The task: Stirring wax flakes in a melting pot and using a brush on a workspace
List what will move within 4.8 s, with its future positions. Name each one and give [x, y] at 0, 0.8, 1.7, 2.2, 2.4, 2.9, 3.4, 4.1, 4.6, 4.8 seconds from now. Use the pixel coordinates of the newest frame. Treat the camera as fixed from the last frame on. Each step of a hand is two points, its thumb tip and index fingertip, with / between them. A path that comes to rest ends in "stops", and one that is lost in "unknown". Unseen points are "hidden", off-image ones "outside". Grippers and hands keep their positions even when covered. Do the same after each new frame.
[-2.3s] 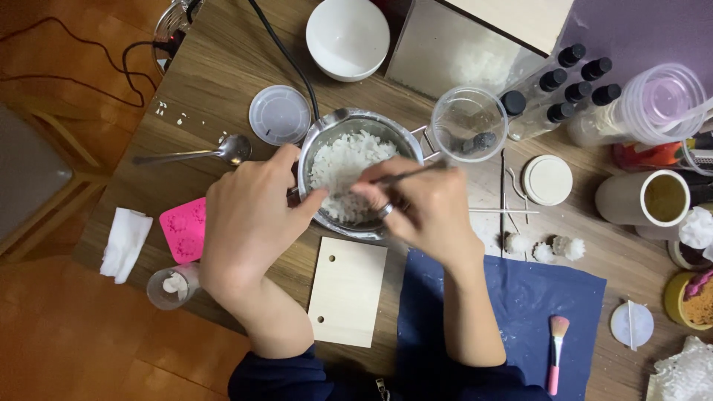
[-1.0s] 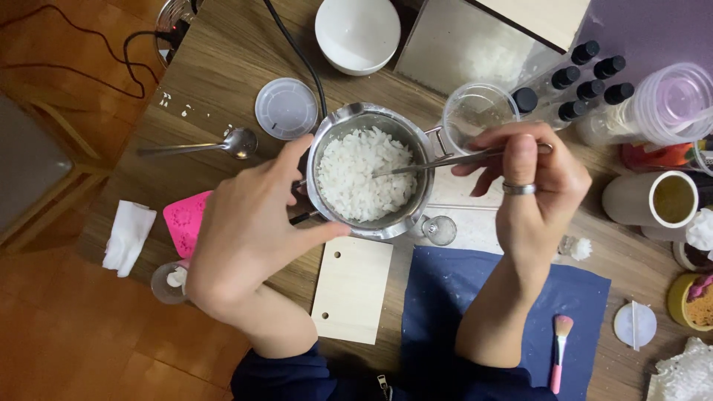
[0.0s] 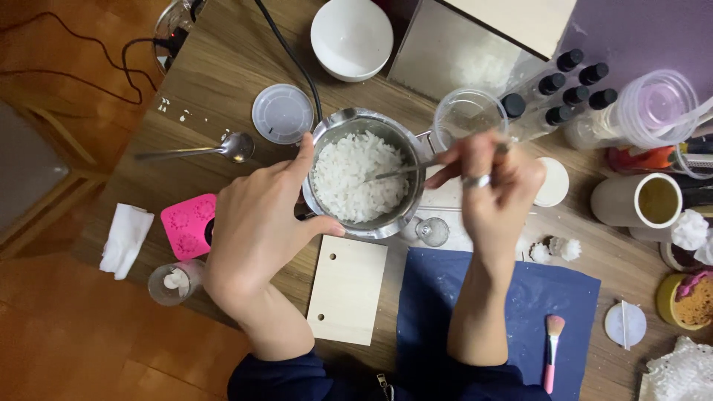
thin metal spatula: [429, 165] [437, 169] [437, 156] [432, 152] [432, 150] [433, 158] [438, 160] [434, 156] stops
white wax disc: [359, 178] [359, 178] [353, 180] [349, 179] [347, 176] [348, 179] [345, 182] [350, 176] [340, 165] [333, 155]
left hand: [345, 229]/[309, 138] [340, 227]/[317, 135] [332, 219]/[304, 138] [326, 204]/[317, 157] [324, 197]/[320, 155] [326, 191]/[329, 156] [327, 189]/[329, 163] [326, 179]/[324, 145] [387, 262]/[321, 115] [388, 251]/[321, 133]
right hand: [477, 140]/[446, 163] [493, 135]/[461, 156] [500, 118]/[472, 135] [494, 118]/[465, 129] [492, 118]/[463, 126] [486, 129]/[484, 111] [482, 137]/[481, 117] [497, 128]/[493, 110] [496, 139]/[498, 113] [497, 146]/[504, 118]

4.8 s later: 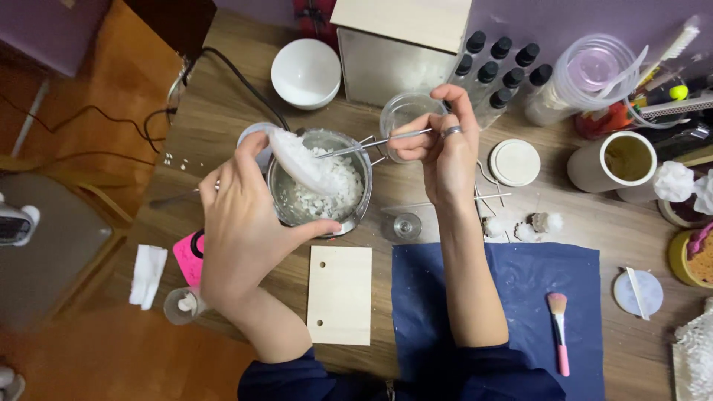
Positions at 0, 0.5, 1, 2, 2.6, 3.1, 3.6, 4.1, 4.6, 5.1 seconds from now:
thin metal spatula: [381, 141] [385, 146] [383, 154] [378, 200] [377, 262] [365, 238] [367, 243] [355, 237] [351, 223] [353, 227]
white wax disc: [301, 163] [299, 167] [296, 171] [278, 187] [276, 187] [292, 189] [294, 189] [298, 194] [299, 185] [300, 182]
left hand: [344, 230]/[263, 138] [352, 220]/[277, 141] [349, 209]/[276, 142] [329, 223]/[254, 167] [325, 232]/[249, 179] [340, 237]/[271, 172] [341, 236]/[275, 169] [344, 243]/[287, 174] [333, 249]/[303, 163] [328, 248]/[309, 158]
right hand: [434, 125]/[432, 100] [443, 129]/[441, 103] [439, 138]/[435, 112] [450, 173]/[423, 178] [438, 293]/[382, 265] [423, 283]/[374, 235] [416, 287]/[376, 241] [395, 276]/[362, 233] [391, 269]/[364, 223] [391, 270]/[363, 225]

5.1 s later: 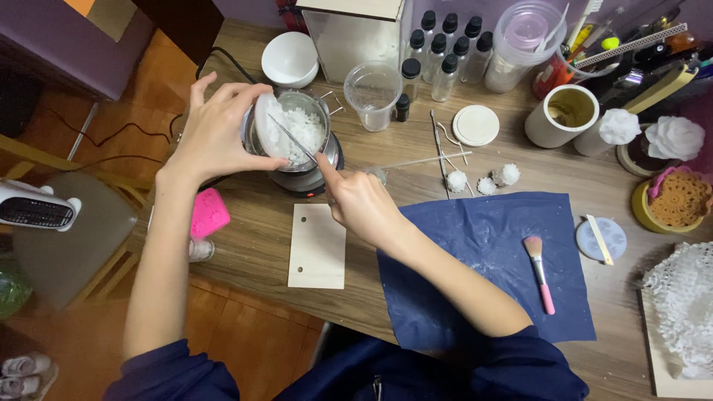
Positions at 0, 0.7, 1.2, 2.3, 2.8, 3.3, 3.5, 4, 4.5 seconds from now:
thin metal spatula: [312, 157] [318, 153] [321, 155] [316, 153] [313, 164] [389, 150] [483, 189] [512, 286] [535, 295]
white wax disc: [272, 126] [273, 125] [269, 126] [273, 123] [276, 120] [249, 100] [255, 132] [433, 272] [456, 305]
left hand: [288, 168]/[269, 91] [285, 166]/[271, 88] [284, 169]/[267, 88] [285, 166]/[273, 82] [288, 163]/[278, 77] [250, 117]/[234, 69] [250, 163]/[236, 95] [436, 313]/[416, 236] [456, 362]/[438, 270]
right hand: [349, 198]/[321, 156] [340, 186]/[326, 160] [355, 190]/[326, 158] [342, 180]/[326, 155] [327, 181]/[312, 167] [407, 185]/[394, 171] [497, 224]/[485, 212] [519, 301]/[519, 299] [496, 318]/[473, 309]

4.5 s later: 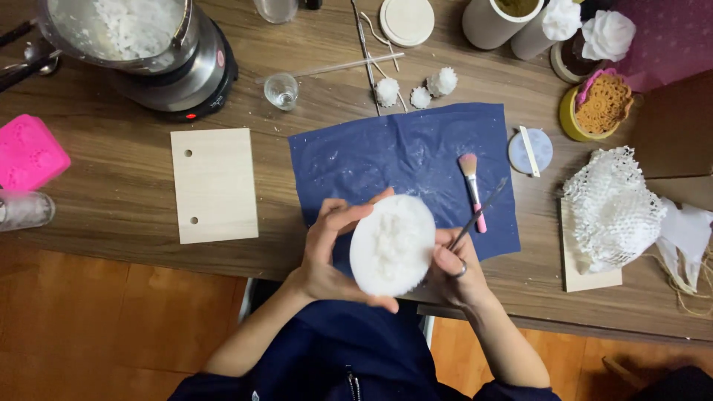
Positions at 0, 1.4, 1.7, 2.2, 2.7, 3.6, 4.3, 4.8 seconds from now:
thin metal spatula: [472, 222] [444, 188] [440, 187] [444, 190] [435, 211] [419, 200] [401, 204] [393, 204]
white wax disc: [392, 245] [390, 220] [387, 218] [386, 216] [241, 149] outside [152, 16] [159, 19]
left hand: [397, 312]/[371, 208] [399, 218]/[390, 218] [396, 217]/[386, 218] [394, 214]/[383, 219] [246, 151]/[231, 155] outside [162, 40]/[162, 1] [157, 62]/outside
right hand: [433, 250]/[409, 243] [407, 205]/[406, 219] [405, 203]/[404, 215] [405, 204]/[403, 217] [420, 209]/[416, 218] [432, 217]/[422, 209] [416, 221]/[405, 208] [410, 220]/[394, 205]

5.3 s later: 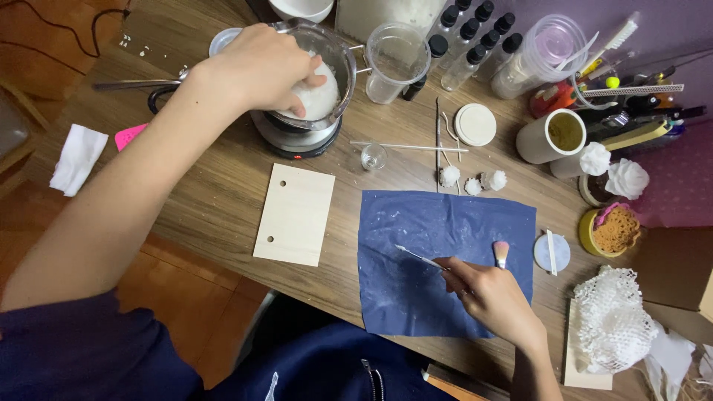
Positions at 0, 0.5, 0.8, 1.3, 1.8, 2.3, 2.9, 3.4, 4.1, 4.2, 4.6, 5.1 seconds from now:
thin metal spatula: [435, 264] [427, 262] [422, 253] [490, 122] [349, 29] [331, 46] [336, 45] [341, 35] [349, 36] [349, 38] [349, 43] [347, 44]
left hand: [302, 115]/[306, 72] [303, 117]/[316, 73] [303, 119]/[317, 76] [295, 96]/[302, 68] [301, 111]/[295, 79] [309, 124]/[304, 84] [307, 125]/[303, 87] [307, 117]/[300, 83] stops
right hand: [449, 281]/[437, 265] [441, 278]/[432, 268] [440, 268]/[436, 257] [476, 118]/[485, 126] [333, 34]/[342, 41] [318, 47]/[318, 50] [317, 44]/[316, 53] [322, 38]/[322, 40] [336, 42]/[328, 40] [335, 44]/[326, 41] [333, 48]/[322, 45] [323, 47]/[329, 46]

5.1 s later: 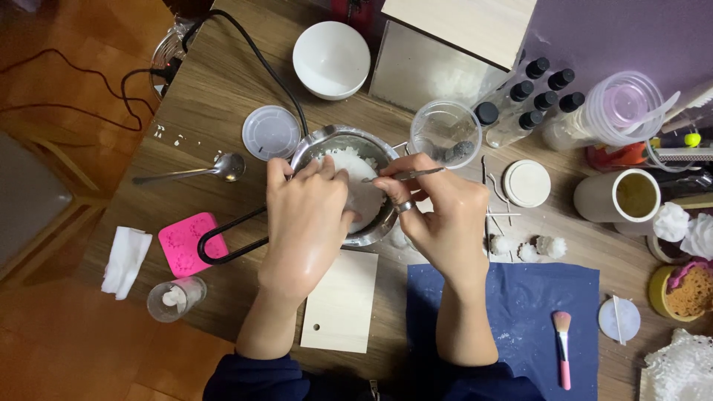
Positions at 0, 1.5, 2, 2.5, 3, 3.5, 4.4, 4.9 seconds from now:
thin metal spatula: [403, 176] [414, 176] [413, 175] [413, 175] [416, 172] [415, 172] [422, 175] [400, 173]
left hand: [358, 219]/[346, 181] [336, 206]/[344, 174] [327, 186]/[343, 182] [336, 209]/[341, 189] [341, 209]/[339, 207] [335, 198]/[331, 212] [339, 207]/[352, 168] [349, 216]/[347, 185]
right hand: [376, 179]/[383, 180] [383, 183]/[386, 184] [388, 182]/[391, 184] [391, 181]/[393, 183] [391, 179]/[394, 181] [391, 178]/[393, 180] [399, 176]/[399, 186] [393, 174]/[387, 176]

